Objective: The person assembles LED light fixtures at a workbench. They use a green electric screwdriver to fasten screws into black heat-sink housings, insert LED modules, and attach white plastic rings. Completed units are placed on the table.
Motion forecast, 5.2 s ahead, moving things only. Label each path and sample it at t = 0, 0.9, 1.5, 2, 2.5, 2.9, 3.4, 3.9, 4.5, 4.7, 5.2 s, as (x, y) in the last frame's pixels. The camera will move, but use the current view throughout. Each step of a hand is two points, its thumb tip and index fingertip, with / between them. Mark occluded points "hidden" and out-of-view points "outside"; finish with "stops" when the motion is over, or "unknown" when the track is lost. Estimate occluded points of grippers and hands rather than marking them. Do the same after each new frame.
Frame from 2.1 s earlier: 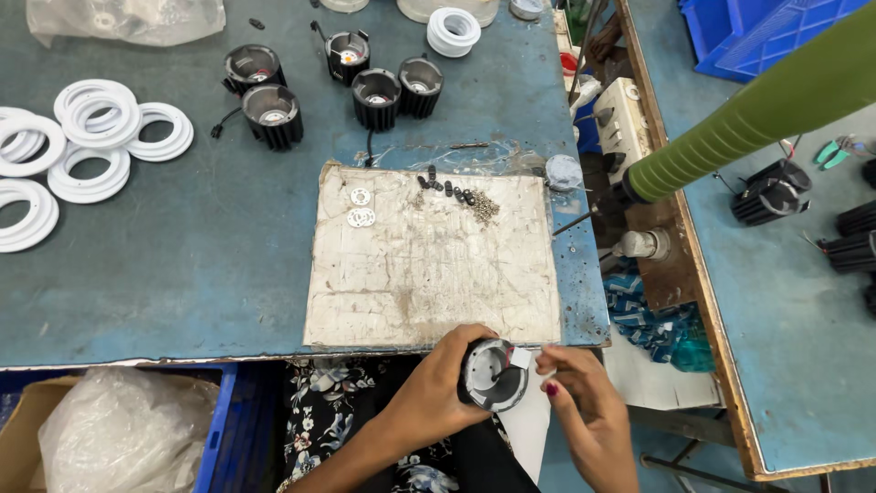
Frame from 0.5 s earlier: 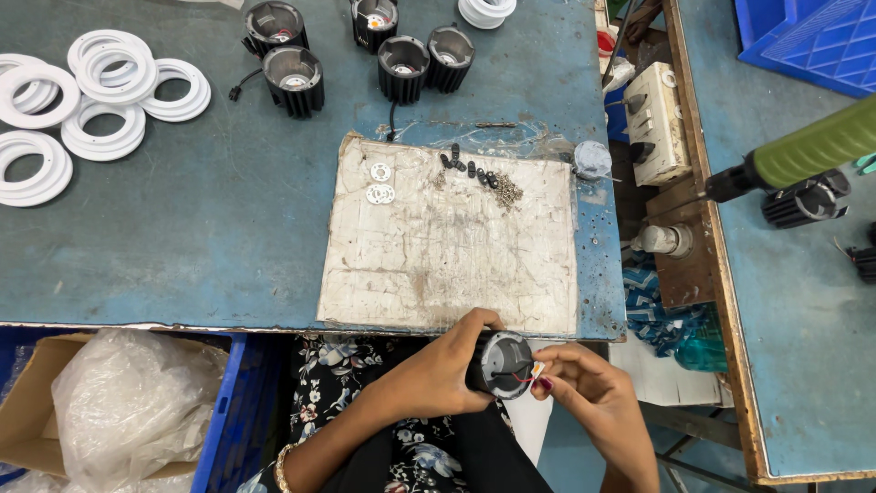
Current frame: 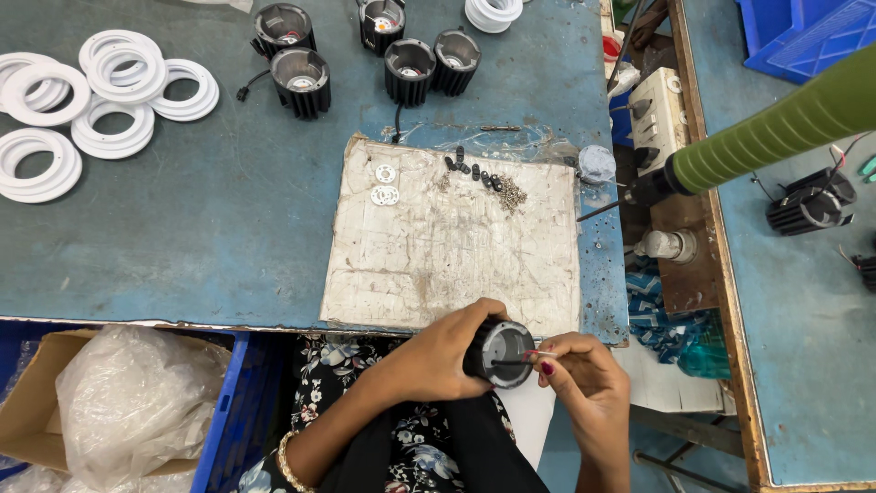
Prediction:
black finned heat-sink housing: (502, 353) (484, 313) (477, 298) (474, 310) stops
square LED chip with wires: (542, 355) (508, 290) (503, 271) (490, 290) (486, 284) (496, 286) (488, 287) (493, 293) (486, 288) (486, 286) (493, 289)
small white round LED holder: (389, 196) (389, 196) (389, 196) (389, 196) (389, 196) (389, 196) (389, 196) (389, 196) (434, 179) (522, 223) (505, 299)
left hand: (491, 390)/(502, 316) (463, 346)/(488, 269) (479, 335)/(476, 237) (481, 304)/(476, 250) (471, 286)/(482, 274) (483, 293)/(487, 276) (473, 296)/(477, 293) (473, 299)/(478, 298) (468, 296)/(473, 299) (470, 293)/(475, 297) (476, 296)/(480, 301)
right hand: (545, 361)/(548, 350) (514, 301)/(519, 282) (507, 283)/(511, 261) (495, 296)/(504, 265) (496, 295)/(495, 280) (508, 287)/(501, 278) (504, 295)/(493, 290) (424, 220)/(413, 192) (437, 181)/(432, 169) (522, 231)/(506, 230) (515, 300)/(513, 287)

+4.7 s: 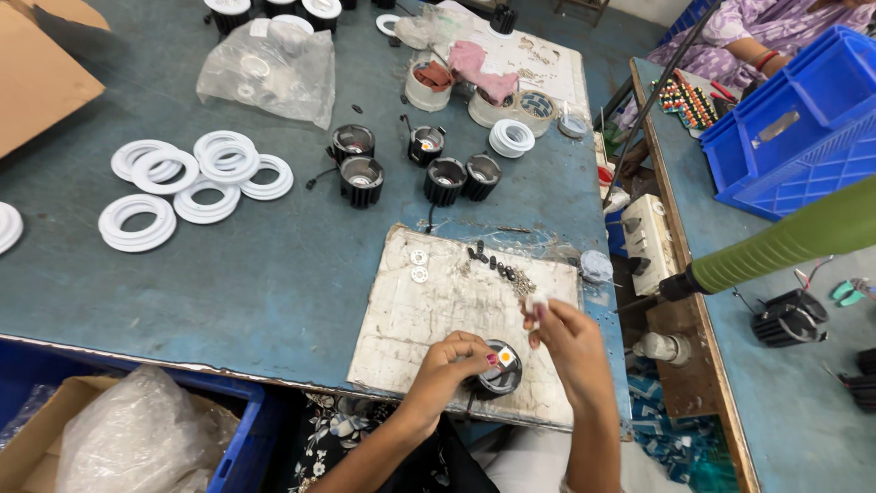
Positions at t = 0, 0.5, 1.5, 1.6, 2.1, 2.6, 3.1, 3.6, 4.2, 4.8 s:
small white round LED holder: (537, 303) (524, 369) (518, 366) (519, 366) (516, 370) (511, 371) (508, 368) stops
right hand: (537, 310)/(522, 309) (531, 371)/(529, 359) (524, 366)/(525, 358) (524, 366)/(525, 358) (522, 369)/(517, 360) (519, 370)/(515, 369) (517, 375)/(511, 364) (515, 384)/(514, 381) (510, 378)/(504, 367) (515, 375)/(505, 364)

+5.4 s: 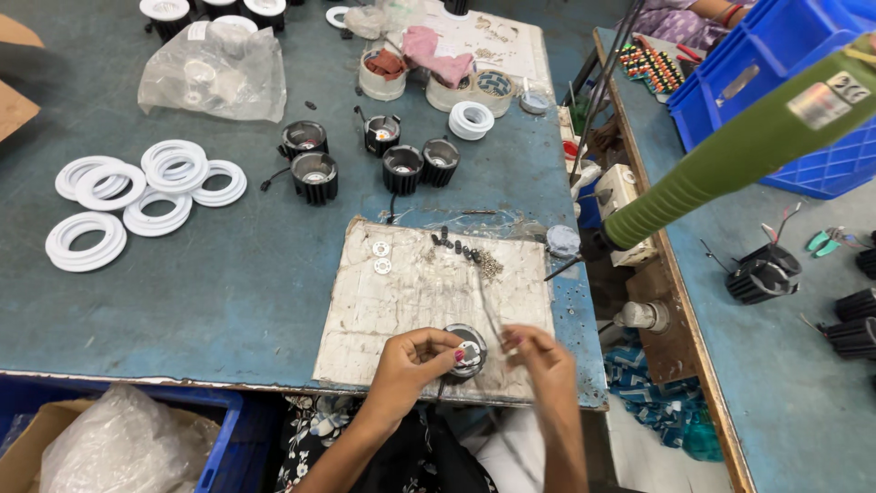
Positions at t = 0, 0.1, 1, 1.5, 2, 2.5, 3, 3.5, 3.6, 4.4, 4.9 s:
right hand: (518, 339)/(508, 330) (557, 313)/(554, 302) (588, 244)/(584, 243) (588, 245)/(582, 248) (587, 250)/(590, 245) (587, 250)/(586, 250) (582, 251)/(579, 252) (586, 248)/(583, 250) (582, 250)/(581, 252) (596, 249)/(599, 241) (593, 249)/(590, 249)

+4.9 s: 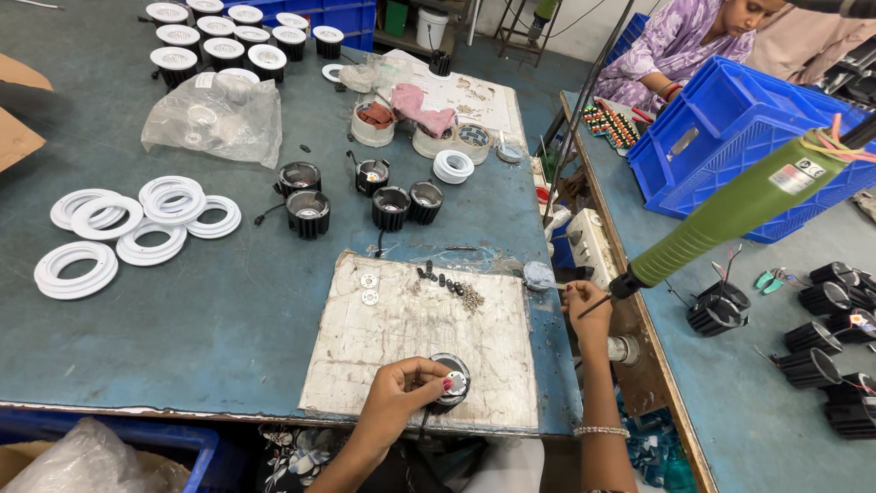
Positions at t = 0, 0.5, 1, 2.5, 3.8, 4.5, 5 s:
thin paste applicator strip: (556, 286) (564, 323) (481, 395) (468, 400) (481, 389) (462, 400) (466, 403)
left hand: (445, 384)/(450, 377) (443, 384)/(442, 358) stops
right hand: (569, 285)/(566, 285) (582, 335)/(577, 335) (496, 418)/(500, 407) (472, 423)/(481, 404) (494, 415)/(499, 402) (466, 428)/(472, 418) (478, 432)/(480, 419)

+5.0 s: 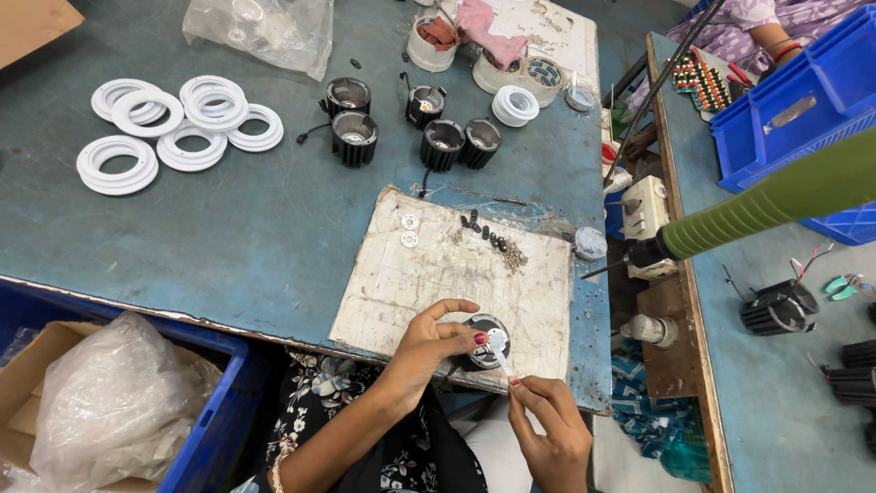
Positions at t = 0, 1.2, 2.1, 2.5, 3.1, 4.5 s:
thin paste applicator strip: (504, 363) (598, 258) hidden hidden hidden hidden
left hand: (479, 339)/(477, 312) (475, 339)/(475, 315) (483, 342)/(481, 313) (481, 343)/(479, 316) (479, 353)/(488, 339) (483, 354)/(473, 345)
right hand: (513, 393)/(518, 381) (622, 262)/(619, 256) (511, 357)/(503, 344) (513, 354)/(505, 345) (517, 350)/(507, 343) (499, 349)/(498, 348)

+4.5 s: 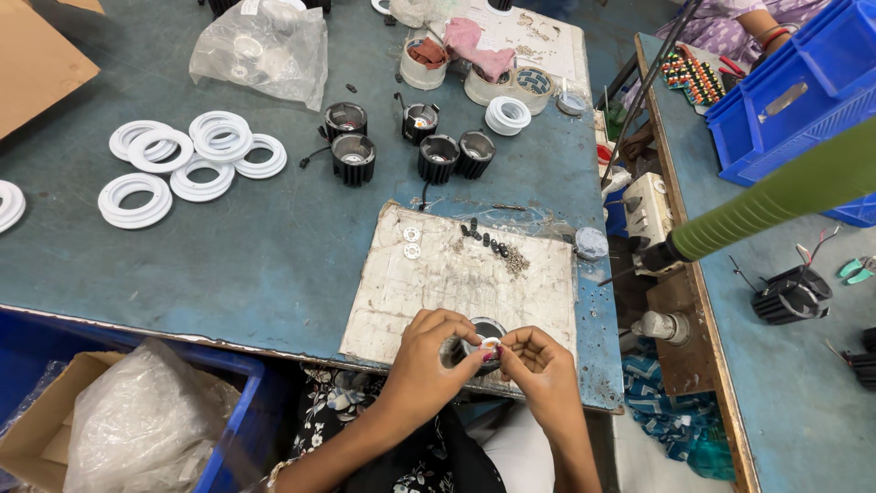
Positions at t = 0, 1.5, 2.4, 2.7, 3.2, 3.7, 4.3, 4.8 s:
black finned heat-sink housing: (482, 345) (478, 347) (487, 366) (490, 365) (482, 375) (473, 383) stops
square LED chip with wires: (490, 345) (491, 341) (498, 366) (499, 369) (479, 376) (464, 383) (463, 377) (460, 375)
small white round LED holder: (490, 345) (491, 341) (498, 366) (499, 369) (479, 376) (464, 383) (463, 377) (460, 375)
left hand: (482, 354)/(472, 346) (486, 393)/(462, 293) (495, 394)/(470, 328) (496, 398)/(470, 337) (491, 406)/(460, 353) (478, 409)/(452, 366) (449, 411)/(461, 391) (450, 401)/(476, 386)
right hand: (500, 349)/(499, 348) (505, 346)/(501, 344) (513, 376)/(511, 364) (515, 381)/(514, 367) (492, 384)/(494, 373) (475, 388)/(482, 381) stops

